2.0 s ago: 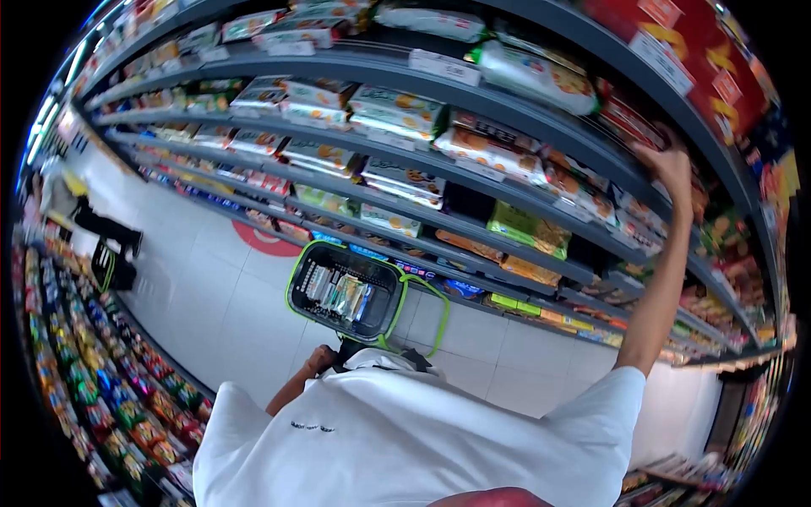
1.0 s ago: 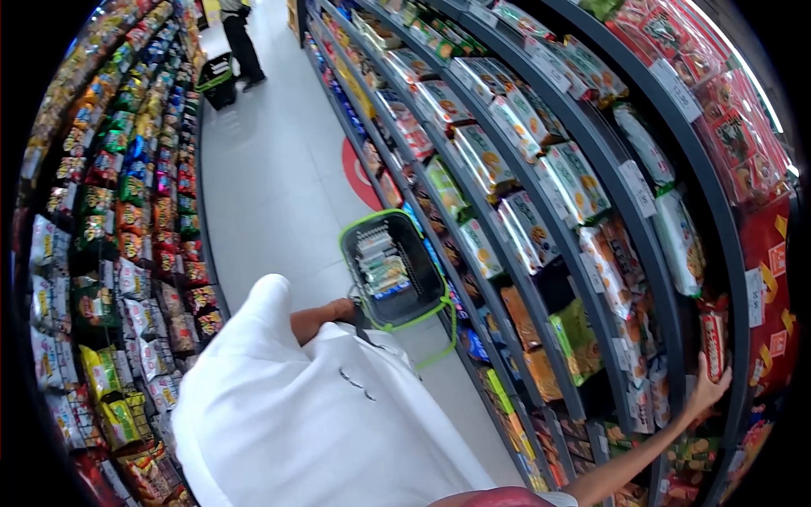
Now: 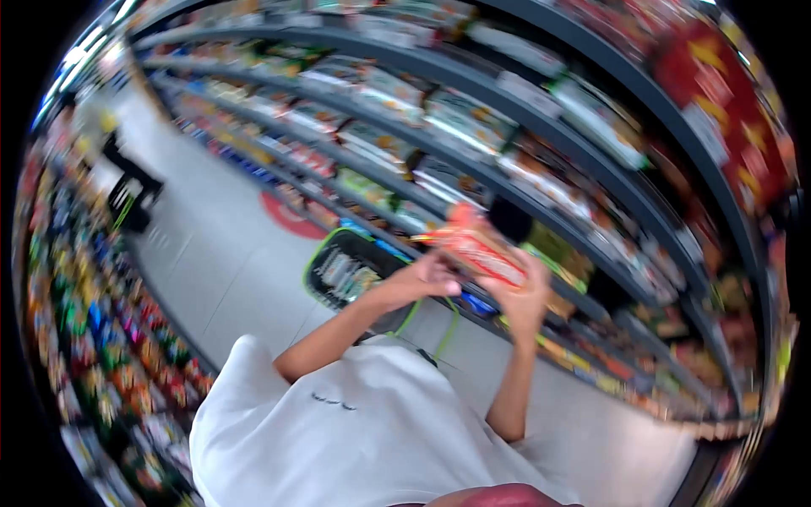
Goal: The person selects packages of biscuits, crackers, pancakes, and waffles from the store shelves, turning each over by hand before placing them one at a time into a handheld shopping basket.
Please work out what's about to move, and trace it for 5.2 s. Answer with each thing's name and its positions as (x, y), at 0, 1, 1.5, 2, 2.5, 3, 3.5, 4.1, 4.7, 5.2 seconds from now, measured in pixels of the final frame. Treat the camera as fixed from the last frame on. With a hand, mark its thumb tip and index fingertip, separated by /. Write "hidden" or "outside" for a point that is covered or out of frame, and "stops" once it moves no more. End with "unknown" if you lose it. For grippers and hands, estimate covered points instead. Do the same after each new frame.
red wrapped biscuit pack: (479, 252) (477, 236) (465, 229) (436, 235) (375, 285) (355, 291) (353, 280) (353, 280) (382, 295) (396, 321)
black shopping basket with green handle: (359, 280) (359, 280) (359, 280) (359, 280) (359, 280) (359, 280) (359, 280) (365, 294) (384, 298) (397, 319)
left hand: (455, 286)/(463, 255) (437, 218)/(464, 217) (409, 204)/(433, 193) (384, 219)/(404, 221) (330, 311)/(329, 314) (341, 343)/(335, 332) (339, 339)/(338, 331) (353, 357)/(355, 349) (366, 399)/(365, 396) (450, 389)/(446, 385)
right hand: (484, 280)/(515, 253) (496, 259)/(510, 246) (452, 265)/(493, 224) (423, 238)/(447, 225) (359, 273)/(378, 262) (345, 281)/(358, 274) (361, 279)/(368, 270) (414, 356)/(408, 350) (417, 385)/(419, 387) (422, 405)/(421, 406)

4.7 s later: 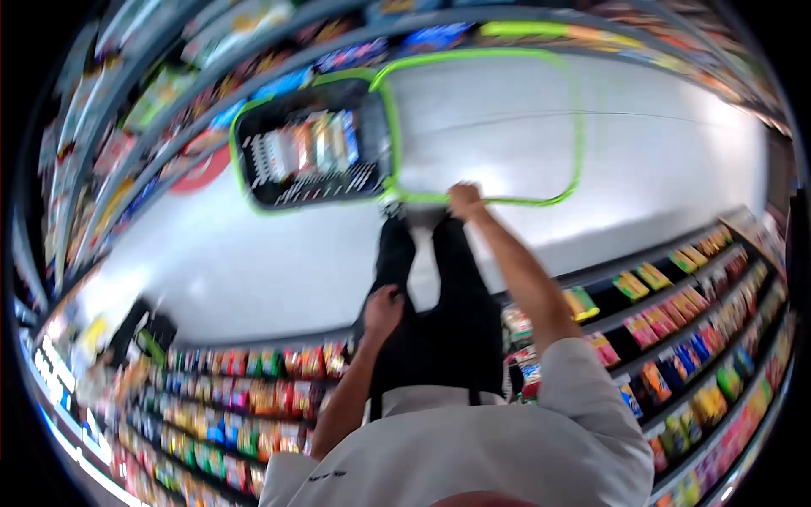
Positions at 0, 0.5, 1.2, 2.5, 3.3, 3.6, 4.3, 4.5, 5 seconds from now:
red wrapped biscuit pack: (303, 146) (277, 219) (358, 265) hidden hidden hidden (664, 172) (680, 176) (702, 167)
black shopping basket with green handle: (314, 142) (307, 188) (383, 280) (412, 138) (523, 159) (560, 163) (687, 173) (701, 174) (713, 167)
left hand: (398, 295)/(394, 289) (488, 241)/(475, 226) (528, 220)/(510, 240) (566, 140)/(564, 153) (587, 161)/(584, 172) (611, 154)/(608, 165) (715, 150)/(713, 159) (727, 146)/(725, 156) (739, 143)/(736, 150)
right hand: (451, 202)/(455, 201) (469, 261)/(470, 260) (558, 333)/(565, 312) (675, 255)/(669, 251) (702, 237)/(697, 234) (699, 254)/(697, 254) (685, 243)/(684, 240) (685, 247)/(684, 243) (692, 249)/(691, 246)

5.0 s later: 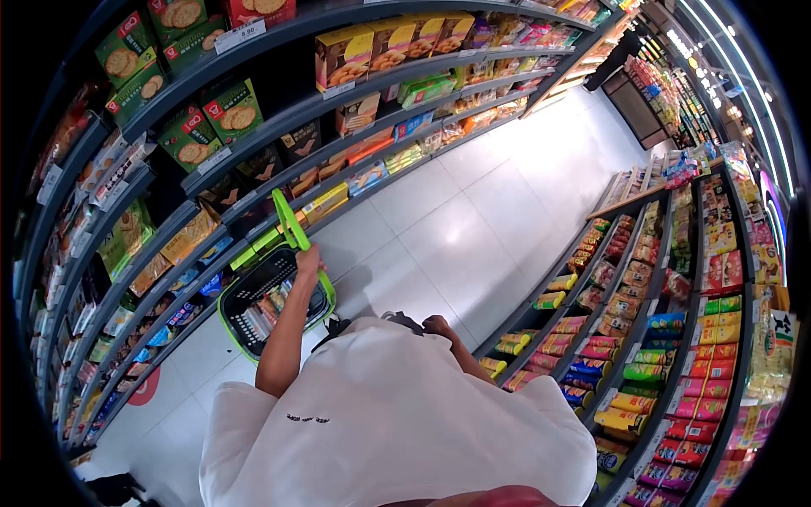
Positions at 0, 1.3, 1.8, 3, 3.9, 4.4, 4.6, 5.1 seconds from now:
red wrapped biscuit pack: (267, 312) hidden (303, 288) (278, 298) (305, 276) (302, 267) (299, 256) (294, 258)
black shopping basket with green handle: (275, 303) (333, 274) (303, 276) (255, 284) (336, 228) (334, 211) (313, 209) (289, 230)
left hand: (316, 244)/(318, 252) (338, 259)/(337, 270) (349, 264)/(347, 271) (286, 317)/(291, 320) (358, 247)/(362, 249) (356, 255)/(360, 260) (348, 256)/(353, 262) (277, 218)/(280, 220)
right hand: (423, 331)/(424, 328) (409, 306)/(409, 305) (346, 305)/(345, 283) (337, 207)/(345, 213) (383, 170)/(389, 175) (398, 163)/(406, 170) (401, 155)/(407, 157) (392, 158)/(395, 158)

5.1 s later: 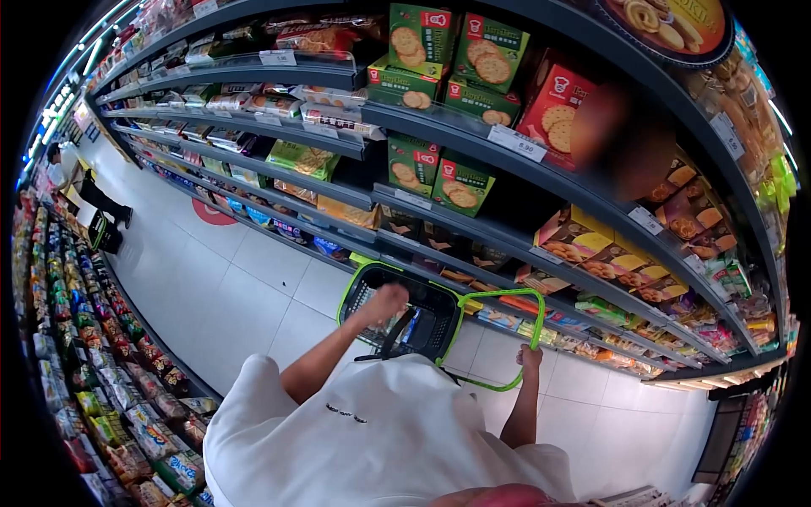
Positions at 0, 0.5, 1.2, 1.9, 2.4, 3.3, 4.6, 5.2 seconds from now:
green Pop-Pan cracker box: (419, 38) (419, 41) (422, 43) (476, 268) (484, 289) (420, 314) (408, 326) (419, 329)
left hand: (403, 299)/(404, 302) (420, 58)/(384, 29) (423, 43)/(415, 34) (480, 260)/(467, 245) (464, 296)/(490, 254) (417, 303)/(417, 308) (415, 329)/(402, 326) (417, 337)/(409, 331)
right hand: (522, 344)/(524, 347) (528, 370)/(547, 370) (462, 387)/(466, 383) (481, 285)/(498, 264) (480, 300)/(520, 274) (453, 326)/(463, 320) (426, 398)/(427, 399) (426, 406)/(427, 404)

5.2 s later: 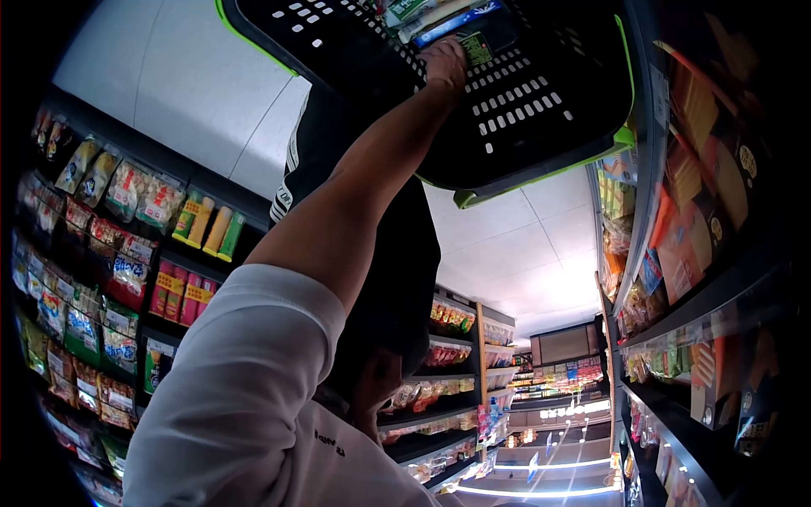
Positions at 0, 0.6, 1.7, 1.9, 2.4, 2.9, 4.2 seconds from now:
green Pop-Pan cracker box: (470, 51) (458, 63) stops
left hand: (452, 64)/(445, 39) (390, 239)/(381, 203) (196, 302)/(186, 296) (197, 300)/(187, 291) (203, 273)/(194, 265) outside unknown
right hand: (375, 355)/(378, 350) (468, 485)/(482, 477) unknown

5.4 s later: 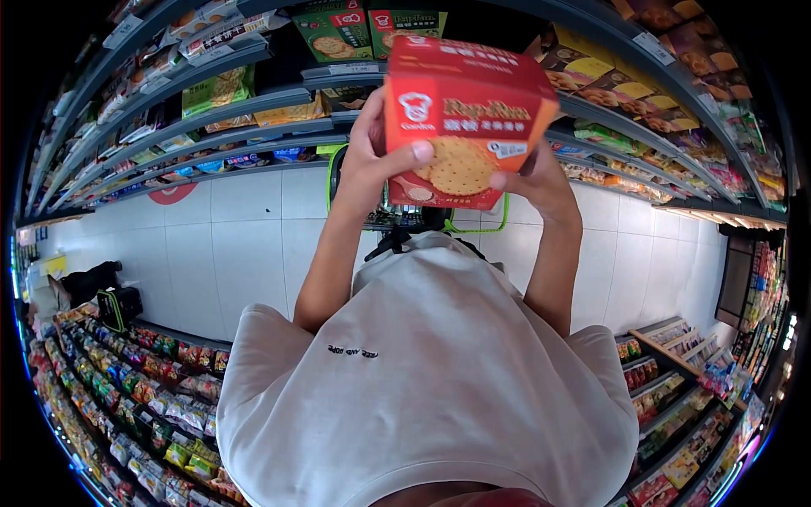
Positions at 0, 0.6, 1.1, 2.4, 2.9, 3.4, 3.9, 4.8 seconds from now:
red Pop-Pan cracker box: (464, 122) (459, 129) (448, 150) (416, 189) (423, 175) (426, 173) (422, 178) (418, 173)
left hand: (430, 147)/(409, 91) (444, 170)/(428, 109) (435, 155)/(414, 117) (403, 197)/(381, 195) (419, 182)/(399, 180) (423, 183)/(406, 175) (421, 186)/(404, 184) (408, 221)/(404, 216)
right hand: (491, 182)/(495, 112) (482, 173)/(503, 107) (477, 174)/(490, 117) (454, 267)/(461, 263) (445, 275)/(447, 273) (449, 273)/(450, 270) (451, 271)/(452, 268) (456, 269)/(457, 269)

